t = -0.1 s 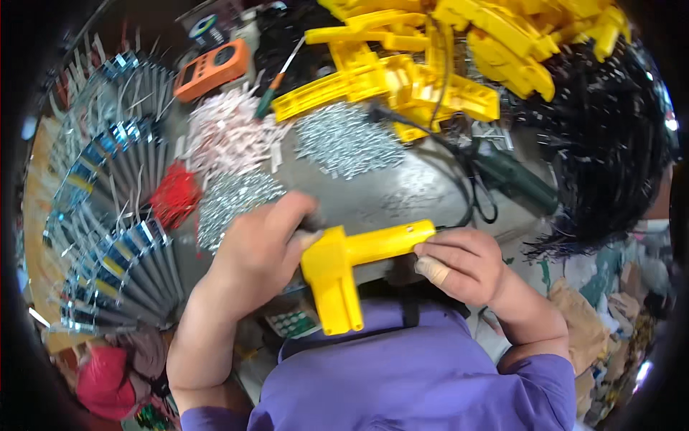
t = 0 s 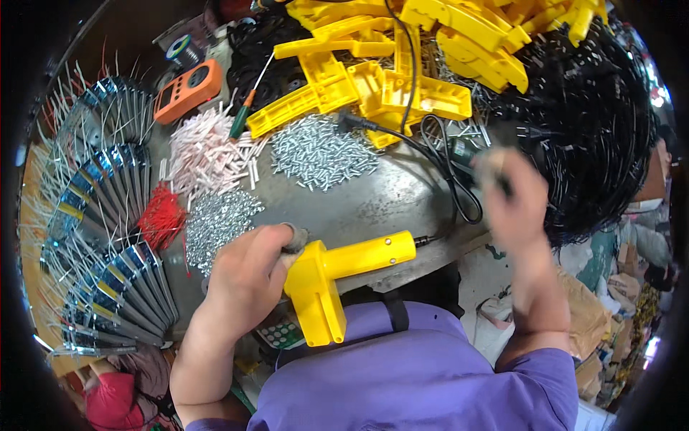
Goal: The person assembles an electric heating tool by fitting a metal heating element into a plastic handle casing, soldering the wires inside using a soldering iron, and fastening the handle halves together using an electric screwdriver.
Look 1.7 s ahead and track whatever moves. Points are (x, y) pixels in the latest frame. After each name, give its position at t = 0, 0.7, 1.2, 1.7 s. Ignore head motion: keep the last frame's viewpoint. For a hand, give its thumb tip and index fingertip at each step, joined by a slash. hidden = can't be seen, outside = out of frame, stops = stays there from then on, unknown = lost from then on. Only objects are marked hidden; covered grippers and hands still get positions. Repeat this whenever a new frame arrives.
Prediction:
small silver metal piece: hidden hidden (475, 154) (449, 205)
left hand: (287, 257)/(290, 240) (290, 270)/(297, 253) (289, 266)/(310, 245) (294, 255)/(296, 231)
right hand: (480, 178)/(479, 169) (505, 143)/(501, 108) (487, 182)/(480, 136) (453, 228)/(448, 191)

